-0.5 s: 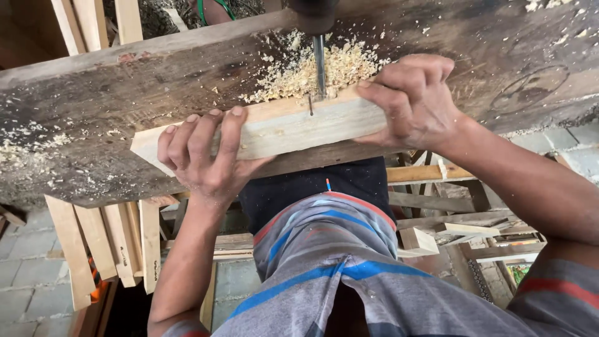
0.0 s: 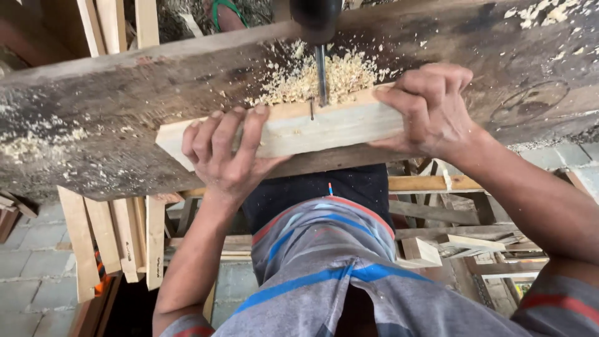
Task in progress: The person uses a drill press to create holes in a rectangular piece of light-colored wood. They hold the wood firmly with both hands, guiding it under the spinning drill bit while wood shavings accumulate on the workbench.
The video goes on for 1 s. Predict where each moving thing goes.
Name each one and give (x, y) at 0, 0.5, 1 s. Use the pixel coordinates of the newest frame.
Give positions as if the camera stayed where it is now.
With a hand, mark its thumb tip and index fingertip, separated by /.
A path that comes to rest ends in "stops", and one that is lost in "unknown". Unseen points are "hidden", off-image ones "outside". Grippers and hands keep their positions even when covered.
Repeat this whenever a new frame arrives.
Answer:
light-colored rectangular wood piece: (295, 130) (274, 134) (311, 178)
left hand: (293, 154)/(260, 111) (271, 158)/(231, 120) (313, 210)/(282, 161)
right hand: (369, 145)/(386, 89) (342, 150)/(353, 94) (347, 199)/(363, 151)

